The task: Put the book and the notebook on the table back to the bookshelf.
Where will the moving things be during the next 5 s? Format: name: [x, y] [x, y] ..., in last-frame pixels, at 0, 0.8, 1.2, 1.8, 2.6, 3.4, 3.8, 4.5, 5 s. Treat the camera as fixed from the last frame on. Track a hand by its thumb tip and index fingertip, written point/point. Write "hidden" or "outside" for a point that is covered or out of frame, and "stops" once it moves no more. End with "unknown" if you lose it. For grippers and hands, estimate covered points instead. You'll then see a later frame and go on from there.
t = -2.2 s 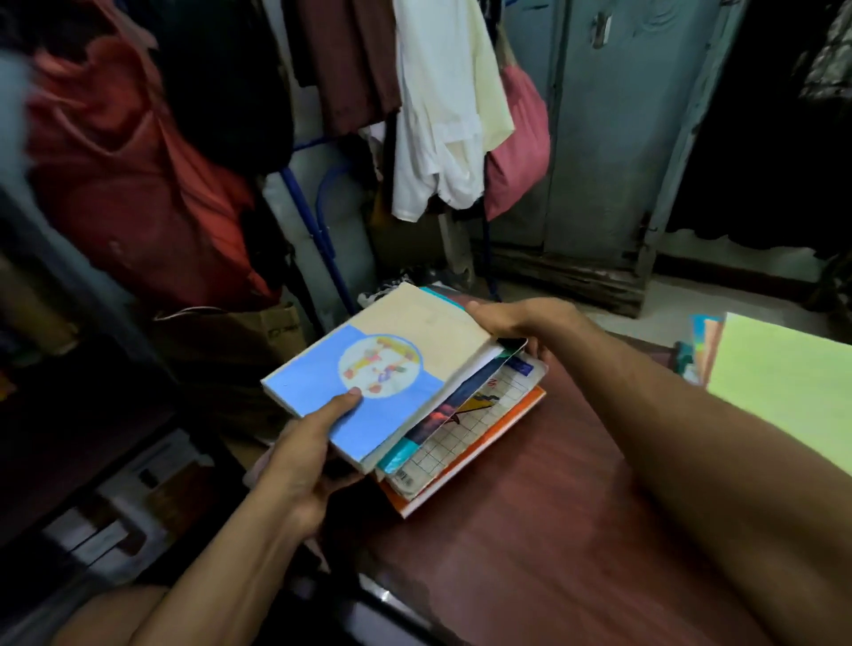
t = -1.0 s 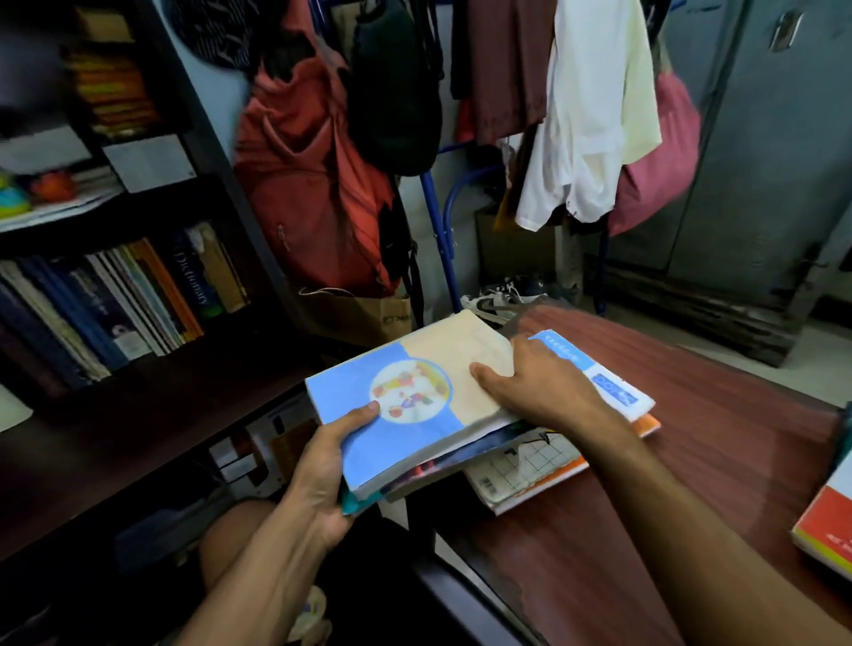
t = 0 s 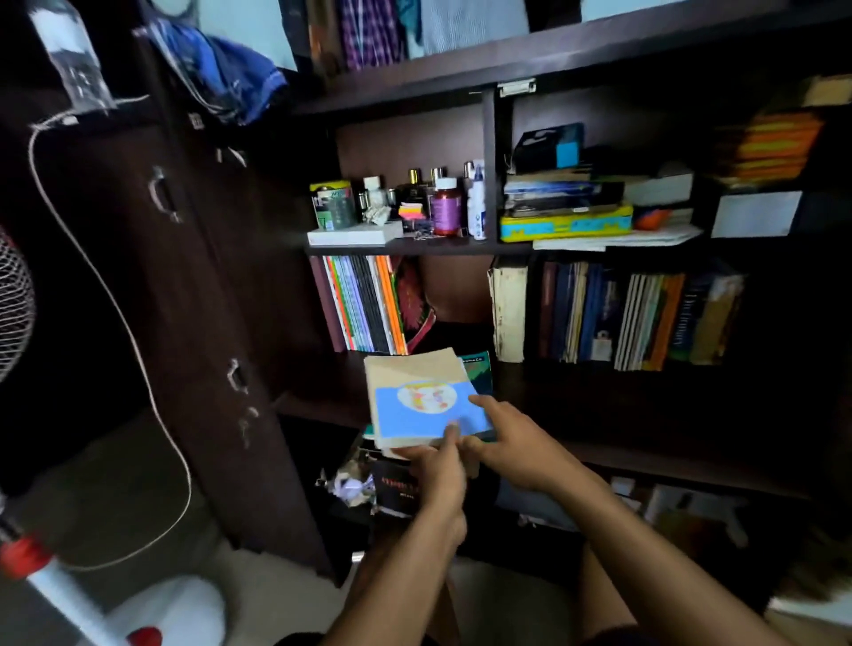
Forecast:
blue and cream book: [425, 398] [439, 399] [441, 398] [520, 412] [525, 385] [525, 385] hidden hidden hidden
teal notebook with mountain cover: [473, 378] [485, 375] [481, 370] [443, 402] [412, 383] [292, 319] [309, 324] [327, 318] [319, 318]
thick blue PSC Focus book: hidden [463, 456] [417, 379] stops
left hand: [451, 417]/[419, 429] [429, 413]/[417, 421] [432, 410]/[416, 407] [441, 402]/[424, 398] [386, 400]/[387, 392] [301, 362]/[290, 352] [311, 361]/[303, 350] [323, 360]/[317, 341] [317, 362]/[311, 340]
right hand: [461, 438]/[470, 393] [479, 434]/[494, 407] [486, 418]/[497, 407] [534, 413]/[567, 407] [428, 430]/[434, 404] [362, 369]/[358, 344] [345, 337]/[334, 320] [354, 340]/[331, 318] [338, 323]/[338, 320]

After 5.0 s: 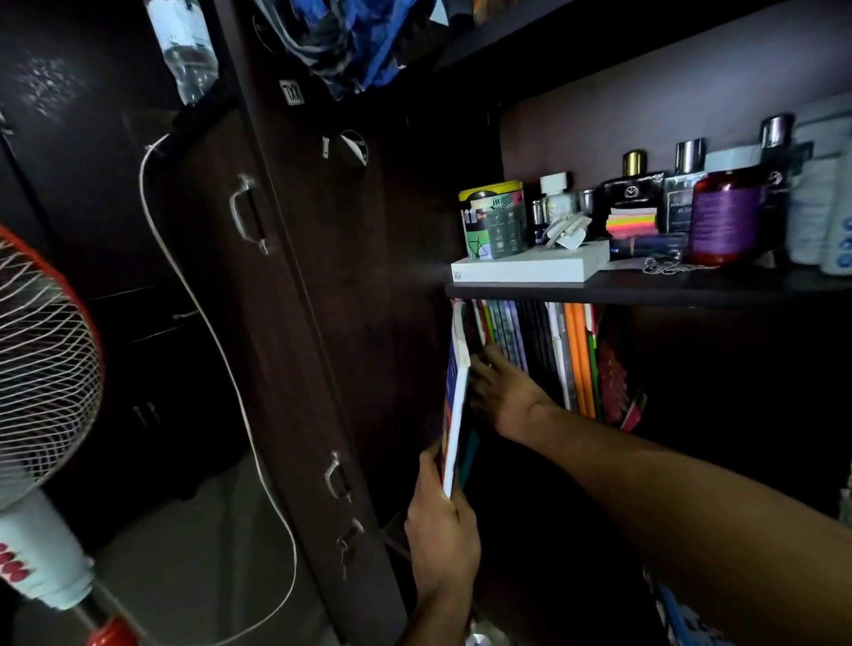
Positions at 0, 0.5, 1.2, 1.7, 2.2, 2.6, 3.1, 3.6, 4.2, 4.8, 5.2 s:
teal notebook with mountain cover: [459, 400] [466, 396] [473, 399] [473, 399] [456, 397] [437, 406] [454, 381] [462, 374] [469, 355] [477, 347] [483, 371]
row of thin colourful notebooks: [535, 360] [540, 354] hidden hidden [562, 363] [563, 381] [562, 381] [562, 381] [557, 381] [559, 363] [559, 381]
left hand: [452, 477]/[446, 438] [452, 492]/[450, 431] [453, 499]/[453, 436] [447, 501]/[454, 435] [448, 461]/[440, 443] [453, 460]/[444, 470] [481, 430]/[469, 440] [472, 425]/[470, 404] [466, 414]/[473, 403] [490, 419]/[488, 409] [510, 383]/[508, 377]
right hand: [488, 400]/[486, 393] [486, 393]/[469, 356] unknown

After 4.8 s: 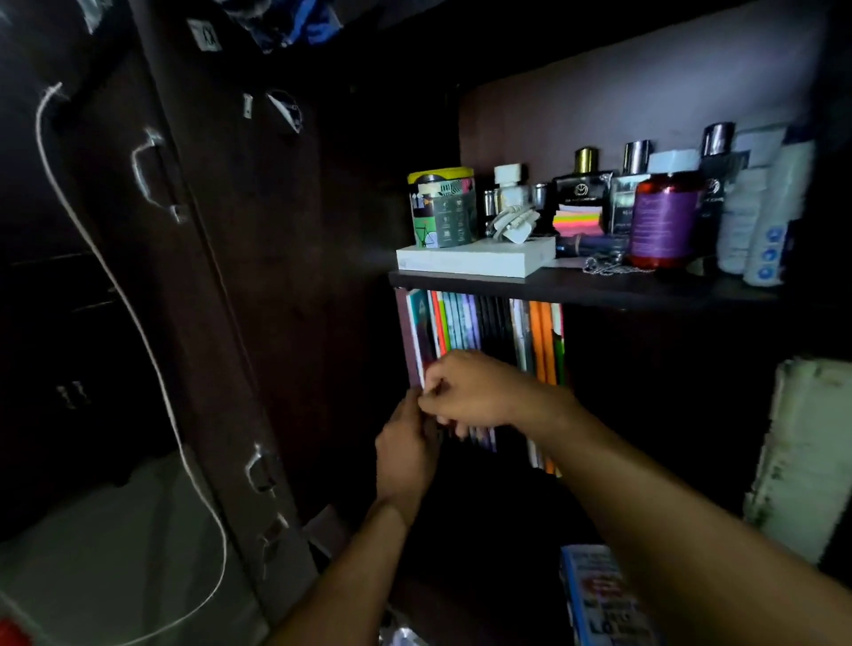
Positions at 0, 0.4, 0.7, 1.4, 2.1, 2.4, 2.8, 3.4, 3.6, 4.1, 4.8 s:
blue and cream book: hidden outside outside outside outside outside outside outside outside [714, 563] [651, 414]
teal notebook with mountain cover: [421, 340] [424, 364] [430, 367] [434, 361] hidden hidden hidden hidden hidden hidden hidden
thick blue PSC Focus book: [606, 599] [606, 599] [606, 599] [606, 599] outside outside outside stops
row of thin colourful notebooks: [499, 360] [498, 378] [491, 370] [491, 381] [493, 376] stops
left hand: [428, 415]/[428, 404] [448, 378]/[450, 372] [443, 365]/[463, 371] [430, 340]/[443, 342] [619, 606]/[585, 562] [582, 573]/[579, 528] outside [730, 558]/[671, 508] [668, 525]/[625, 490] [602, 491]/[557, 440] [599, 386]/[525, 364]
right hand: [421, 400]/[434, 414] [554, 417]/[590, 392] [515, 435]/[556, 357] [546, 407]/[566, 356] [557, 425]/[566, 405] [690, 475]/[686, 464] outside outside outside outside/[811, 634] [664, 501]/[681, 487]

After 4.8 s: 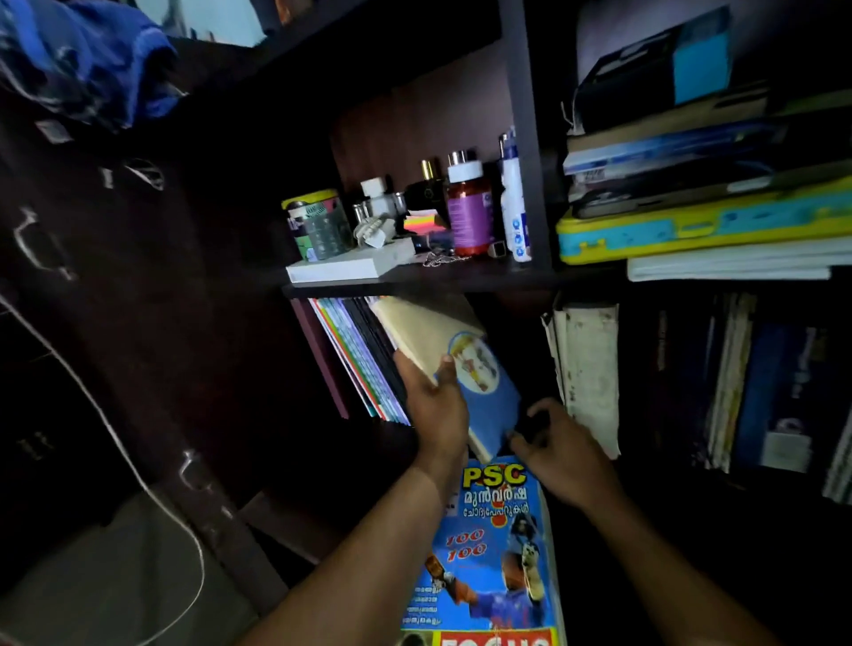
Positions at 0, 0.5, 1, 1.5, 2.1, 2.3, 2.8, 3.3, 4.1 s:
blue and cream book: [459, 369] [475, 359] [466, 348] [478, 363] [502, 376] stops
thick blue PSC Focus book: [486, 559] [486, 559] [486, 559] [486, 559] [465, 567] [470, 545] [544, 488] [629, 484] [711, 483]
left hand: [450, 353]/[401, 345] [475, 365]/[442, 347] [457, 355]/[418, 334] [475, 391]/[453, 364] [455, 470]/[427, 482] [453, 432]/[422, 439] [562, 448]/[476, 406] [668, 618]/[616, 520] [633, 419]/[555, 350]
right hand: [505, 433]/[522, 420] [508, 438]/[494, 455] [498, 442]/[491, 443] [502, 435]/[487, 421] [493, 429]/[500, 453] [512, 403]/[512, 432] [595, 476]/[654, 431] [593, 618]/[687, 491] [648, 531]/[769, 456]

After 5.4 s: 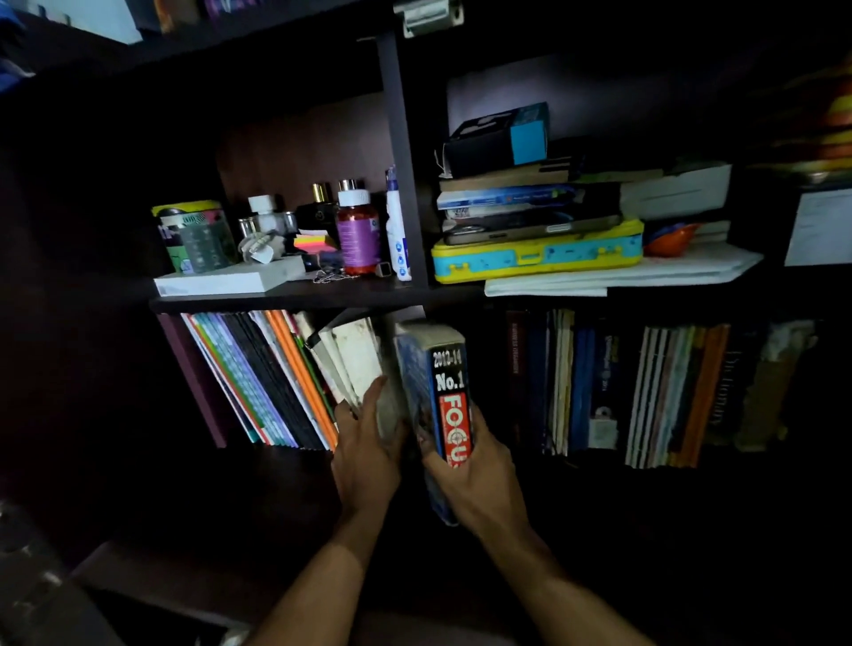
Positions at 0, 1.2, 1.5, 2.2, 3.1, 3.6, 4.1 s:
blue and cream book: [317, 349] [317, 349] [317, 349] [367, 380] [353, 377] [368, 382] [368, 382]
thick blue PSC Focus book: [437, 413] [452, 391] [461, 382] stops
thick worn white book: [362, 373] [415, 389] [422, 381] stops
left hand: [407, 420]/[382, 377] [443, 436]/[385, 368] [443, 421]/[413, 377] [388, 407]/[348, 388] [380, 414]/[361, 403] [439, 467]/[426, 448] unknown
right hand: [417, 442]/[453, 399] [454, 445]/[462, 442] [450, 445]/[456, 424] [430, 467]/[426, 455] [417, 484]/[412, 452] [462, 524]/[461, 468] unknown

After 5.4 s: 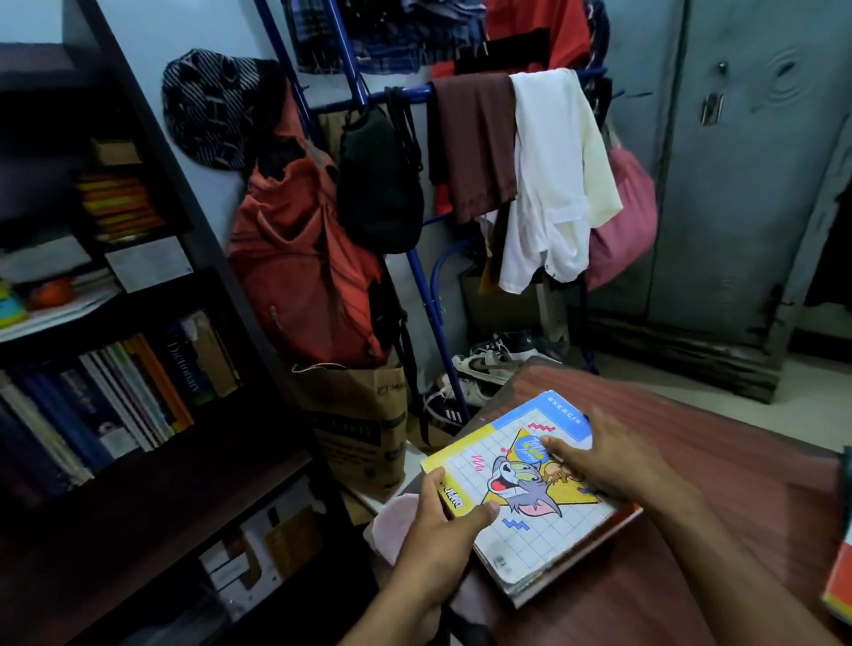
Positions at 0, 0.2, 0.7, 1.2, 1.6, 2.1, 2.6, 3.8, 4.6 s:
Tom and Jerry notebook: [526, 486] [523, 487] [499, 498] [434, 524] [391, 546] [215, 582] outside outside outside
orange book: [586, 546] [586, 546] [559, 570] [523, 583] [460, 616] outside outside outside outside
left hand: [506, 511]/[456, 470] [484, 506]/[446, 476] [447, 492]/[428, 475] [390, 540]/[383, 518] [350, 567]/[341, 537] [144, 629]/[125, 578] outside outside outside
right hand: [539, 435]/[580, 418] [542, 429]/[583, 418] [530, 450]/[572, 451] [471, 479]/[510, 475] [433, 499]/[478, 464] [268, 541]/[294, 485] outside outside outside

